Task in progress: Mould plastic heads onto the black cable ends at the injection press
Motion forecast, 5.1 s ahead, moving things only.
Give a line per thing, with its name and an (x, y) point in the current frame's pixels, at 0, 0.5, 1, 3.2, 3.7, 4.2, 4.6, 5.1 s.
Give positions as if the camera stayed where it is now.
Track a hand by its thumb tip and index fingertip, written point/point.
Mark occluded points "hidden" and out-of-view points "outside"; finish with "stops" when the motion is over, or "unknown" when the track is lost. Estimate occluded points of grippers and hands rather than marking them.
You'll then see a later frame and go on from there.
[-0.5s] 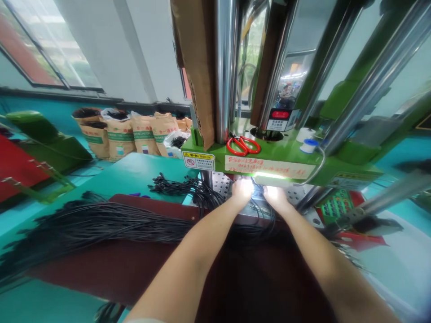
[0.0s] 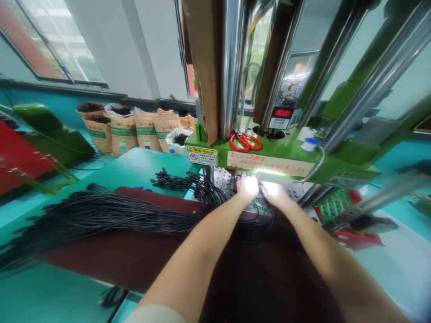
small bunch of black cables: (261, 205) (260, 208) (261, 203) (266, 214) stops
left hand: (257, 183)/(255, 181) (254, 179)/(254, 180) (258, 181)/(256, 180) (233, 229)/(238, 232) unknown

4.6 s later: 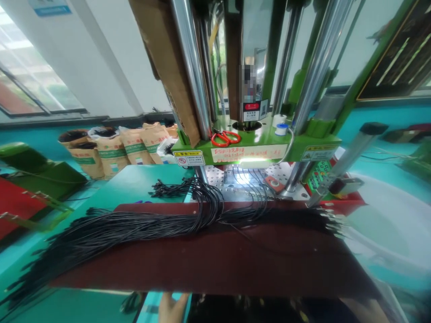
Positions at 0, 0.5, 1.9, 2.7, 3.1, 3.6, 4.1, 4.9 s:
small bunch of black cables: hidden hidden hidden hidden (297, 217) (306, 228) (306, 234) (296, 212)
left hand: (188, 285)/(182, 279) (188, 285)/(181, 279) outside/(232, 304) (298, 241)/(282, 224) (288, 223)/(284, 223) (295, 234)/(288, 243) (289, 238)/(280, 249) (286, 220)/(278, 233)
right hand: (332, 277)/(335, 260) (334, 268)/(336, 252) (340, 292)/(337, 287) (360, 289)/(355, 261) (382, 302)/(376, 275) (339, 269)/(326, 237) (338, 235)/(330, 222) (313, 229)/(303, 208)

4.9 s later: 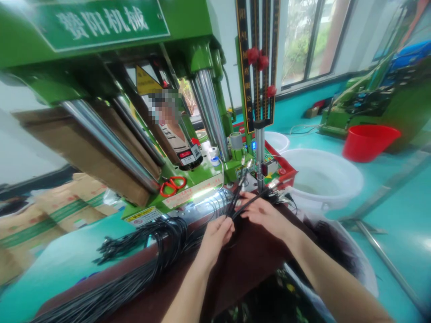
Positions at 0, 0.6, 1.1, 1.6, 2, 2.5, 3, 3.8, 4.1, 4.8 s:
small bunch of black cables: (237, 205) (251, 210) (266, 223) (257, 258) (254, 253) (258, 257) (237, 231) (250, 236) (250, 236) (243, 234)
left hand: (232, 216)/(232, 230) (239, 210)/(247, 209) (263, 220)/(268, 237) (264, 263)/(266, 270) (262, 239)/(264, 246) (264, 229)/(267, 241) (237, 215)/(240, 220) (262, 230)/(258, 236) (263, 232)/(258, 237) (248, 223)/(249, 229)
right hand: (247, 214)/(241, 200) (266, 195)/(261, 194) (272, 201)/(266, 195) (246, 251)/(235, 249) (244, 229)/(230, 222) (246, 225)/(236, 222) (241, 197)/(234, 195) (262, 219)/(256, 220) (263, 221)/(259, 216) (261, 223)/(258, 217)

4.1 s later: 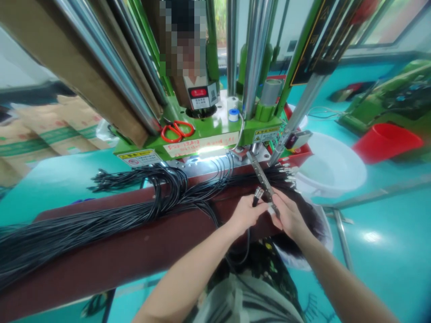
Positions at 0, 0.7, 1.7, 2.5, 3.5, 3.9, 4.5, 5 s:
slotted metal jig bar: (262, 179) (261, 180) (260, 179) (255, 183) (252, 189) (256, 184) (251, 192) (251, 195)
small bunch of black cables: (255, 204) (248, 200) (241, 200) (249, 202) (251, 208) (253, 209) (251, 211) (251, 214)
left hand: (270, 203)/(262, 207) (257, 192)/(254, 198) (243, 183)/(242, 194) (258, 193)/(253, 203) (253, 191)/(248, 208) (228, 188)/(231, 203) (243, 191)/(241, 206) (242, 191)/(237, 208)
right hand: (273, 193)/(266, 187) (270, 195)/(266, 188) (271, 197)/(267, 185) (269, 201)/(264, 188) (269, 205)/(261, 192) (272, 201)/(264, 189) (270, 206)/(261, 195) (269, 207)/(261, 196)

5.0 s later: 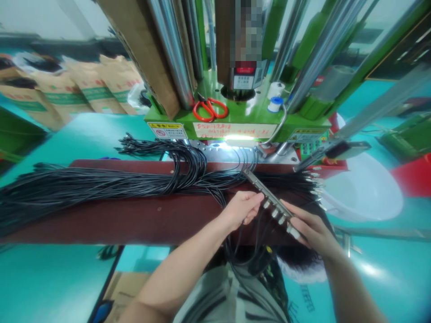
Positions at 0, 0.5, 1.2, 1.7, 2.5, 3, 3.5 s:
slotted metal jig bar: (269, 197) (270, 199) (275, 194) (276, 192) (273, 194) (276, 194) (278, 172)
small bunch of black cables: (267, 218) (269, 234) (268, 230) (270, 225) (266, 212) (262, 222) (260, 193)
left hand: (265, 192)/(255, 208) (258, 197)/(256, 197) outside unknown
right hand: (290, 217)/(279, 202) (289, 219)/(279, 201) (291, 214)/(283, 197) (293, 213)/(285, 198) (292, 213)/(282, 199) (295, 215)/(287, 201) (295, 181)/(291, 176)

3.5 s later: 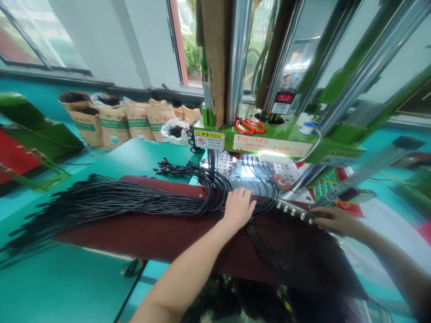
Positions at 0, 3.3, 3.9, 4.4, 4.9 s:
slotted metal jig bar: hidden hidden (266, 169) (269, 192) (264, 196)
small bunch of black cables: (261, 180) (276, 190) (271, 219) (185, 177) (192, 170)
slotted metal jig bar: (295, 208) hidden hidden (268, 202) (268, 202)
left hand: (254, 200)/(252, 195) (279, 181)/(284, 185) (283, 243)/(279, 256) (173, 167)/(174, 171) (191, 163)/(185, 173)
right hand: (313, 219)/(308, 214) (282, 160)/(278, 163) (287, 169)/(287, 173) (293, 187)/(293, 189) (299, 200)/(292, 200)

